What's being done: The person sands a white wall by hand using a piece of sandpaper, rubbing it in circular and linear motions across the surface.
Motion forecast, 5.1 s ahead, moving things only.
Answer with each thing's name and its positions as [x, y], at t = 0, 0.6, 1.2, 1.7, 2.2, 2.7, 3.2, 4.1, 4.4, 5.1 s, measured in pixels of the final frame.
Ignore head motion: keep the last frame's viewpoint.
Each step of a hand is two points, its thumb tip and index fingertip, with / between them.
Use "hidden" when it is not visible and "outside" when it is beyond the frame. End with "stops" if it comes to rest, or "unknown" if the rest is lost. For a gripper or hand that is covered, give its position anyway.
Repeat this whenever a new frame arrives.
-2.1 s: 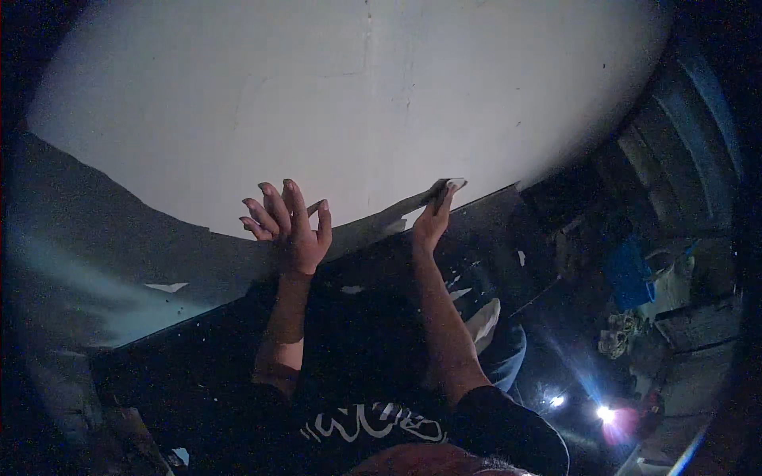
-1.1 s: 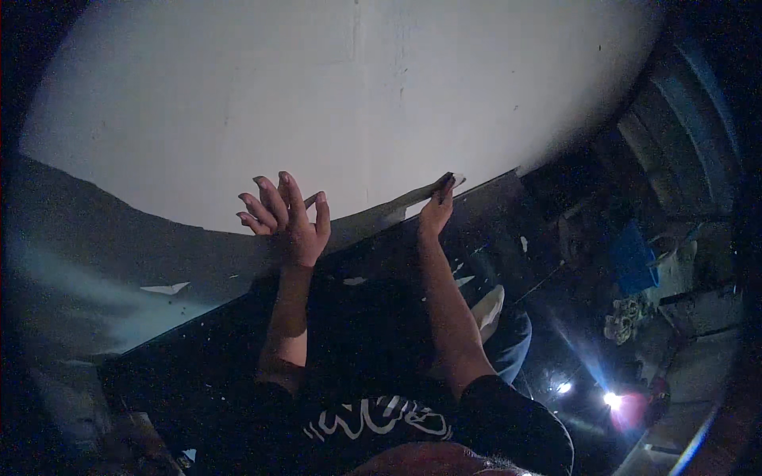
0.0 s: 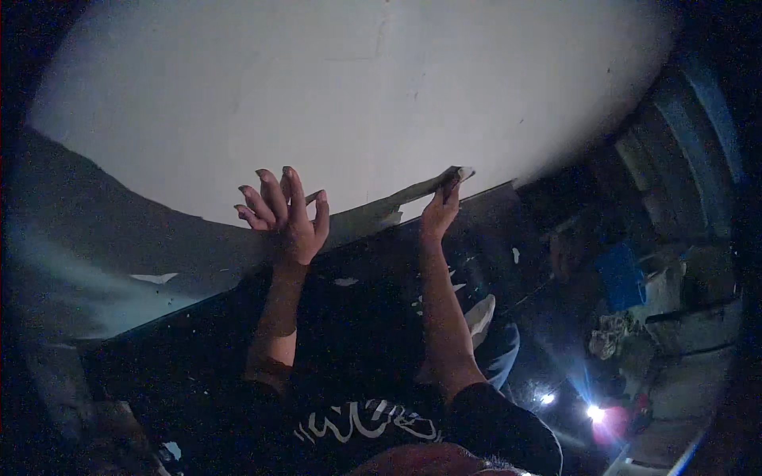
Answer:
folded white sandpaper: [458, 177] [420, 171] [440, 163] [453, 165] [447, 194] [384, 192] [439, 202] [446, 192] [379, 195] [426, 178]
right hand: [441, 189]/[457, 174] [417, 189]/[423, 161] [425, 185]/[440, 165] [437, 184]/[452, 162] [433, 195]/[440, 185] [387, 206]/[386, 178] [419, 211]/[428, 196] [435, 192]/[446, 183] [383, 209]/[385, 181] [414, 198]/[431, 177]

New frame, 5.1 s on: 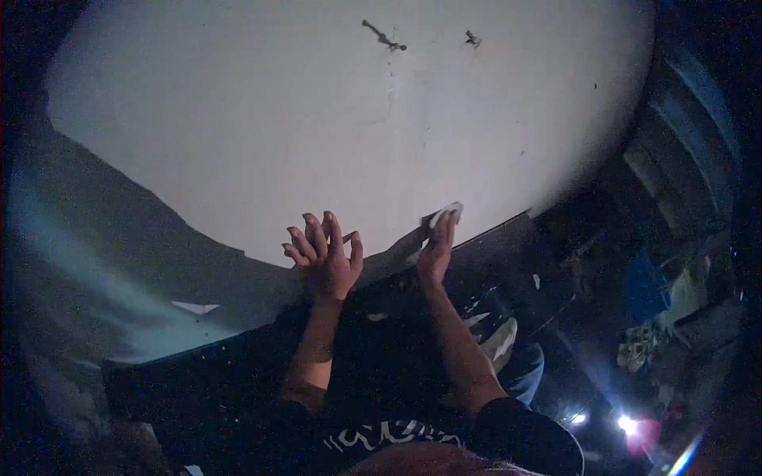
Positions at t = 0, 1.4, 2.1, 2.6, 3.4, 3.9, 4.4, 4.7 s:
folded white sandpaper: [444, 217] [446, 210] [397, 234] [467, 225] [467, 219] [404, 227] [463, 220] [459, 218]
right hand: [436, 236]/[449, 215] [443, 226]/[449, 205] [397, 253]/[389, 226] [454, 233]/[462, 220] [455, 224]/[467, 211] [403, 245]/[406, 219] [451, 229]/[463, 212] [444, 231]/[460, 215]

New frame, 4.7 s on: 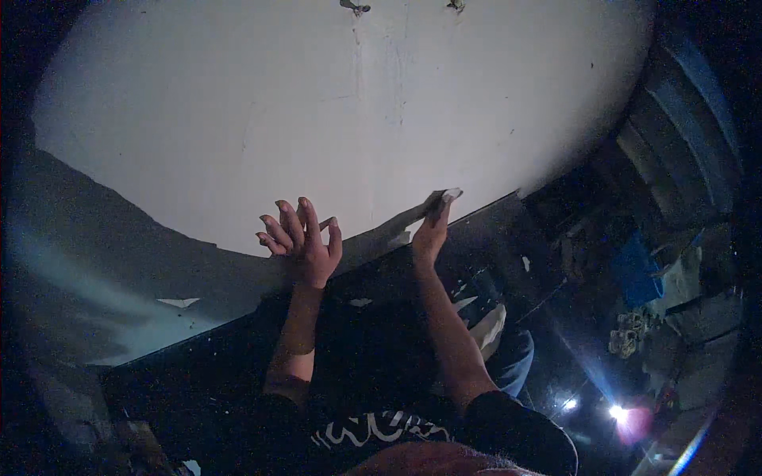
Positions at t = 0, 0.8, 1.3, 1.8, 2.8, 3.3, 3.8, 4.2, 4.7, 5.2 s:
folded white sandpaper: [445, 200] [454, 203] [403, 203] [458, 198] [454, 192] [432, 188] [422, 191] [449, 212] [390, 210] [398, 209]
right hand: [430, 214]/[447, 197] [437, 210]/[448, 199] [401, 221]/[400, 196] [441, 207]/[449, 195] [431, 208]/[447, 190] [422, 211]/[434, 186] [417, 213]/[420, 187] [435, 214]/[443, 205] [383, 227]/[389, 200] [392, 224]/[395, 197]

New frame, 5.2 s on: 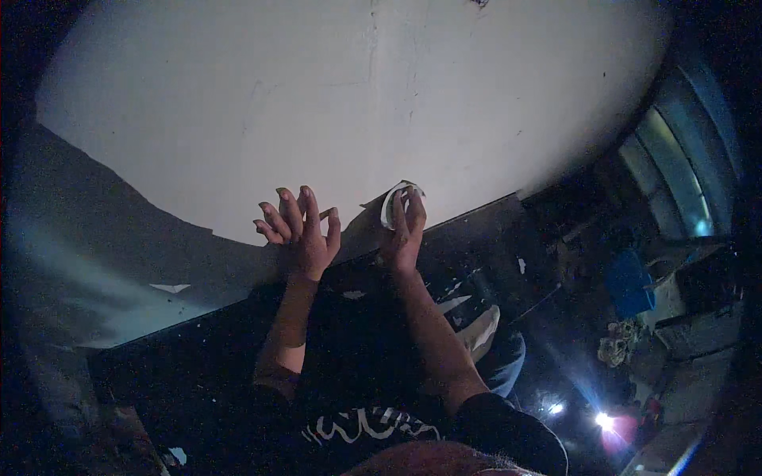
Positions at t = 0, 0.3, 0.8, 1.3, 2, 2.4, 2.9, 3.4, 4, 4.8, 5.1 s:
folded white sandpaper: [400, 203] [450, 194] [445, 192] [400, 204] [432, 196] [397, 206] [447, 214] [385, 212] [451, 213] [434, 191] [448, 213]
right hand: [393, 218]/[397, 191] [435, 204]/[450, 187] [432, 206]/[446, 188] [382, 224]/[382, 198] [419, 210]/[434, 189] [389, 224]/[390, 193] [439, 215]/[443, 207] [378, 226]/[380, 198] [443, 209]/[447, 201] [417, 208]/[431, 186] [437, 211]/[441, 204]

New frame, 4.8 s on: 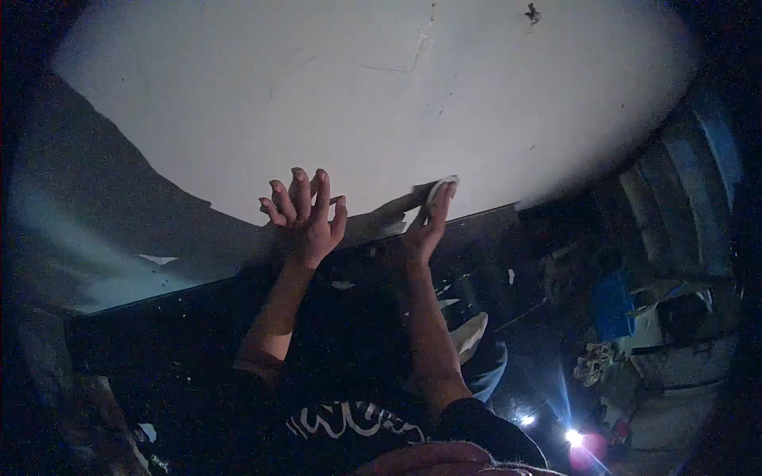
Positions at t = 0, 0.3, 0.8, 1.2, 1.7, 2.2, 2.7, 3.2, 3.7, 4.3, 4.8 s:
folded white sandpaper: [441, 190] [447, 213] [407, 198] [462, 199] [413, 197] [457, 200] [444, 191] [432, 190] [454, 196] [449, 192] [456, 196]
right hand: [422, 204]/[438, 185] [437, 210]/[442, 203] [401, 214]/[407, 187] [452, 204]/[467, 191] [406, 212]/[415, 188] [443, 205]/[455, 193] [428, 203]/[444, 187] [417, 207]/[431, 187] [437, 204]/[441, 199] [429, 203]/[443, 186] [437, 203]/[452, 192]

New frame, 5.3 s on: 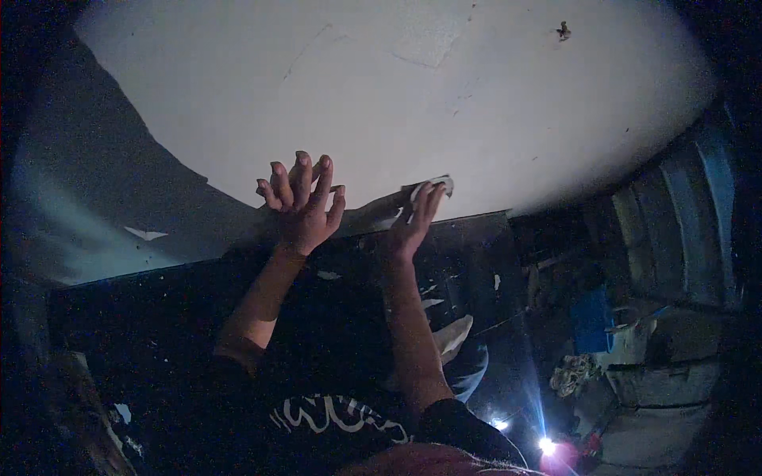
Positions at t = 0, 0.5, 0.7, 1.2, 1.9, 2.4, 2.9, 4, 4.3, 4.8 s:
folded white sandpaper: [431, 189] [450, 203] [434, 191] [451, 196] [410, 188] [458, 197] [441, 181] [450, 185] [395, 191] [446, 208]
right hand: [406, 200]/[427, 182] [431, 204]/[445, 196] [415, 202]/[434, 187] [426, 198]/[450, 188] [386, 204]/[407, 179] [440, 200]/[458, 190] [419, 196]/[438, 176] [429, 196]/[451, 185] [373, 207]/[391, 183] [440, 207]/[442, 203]

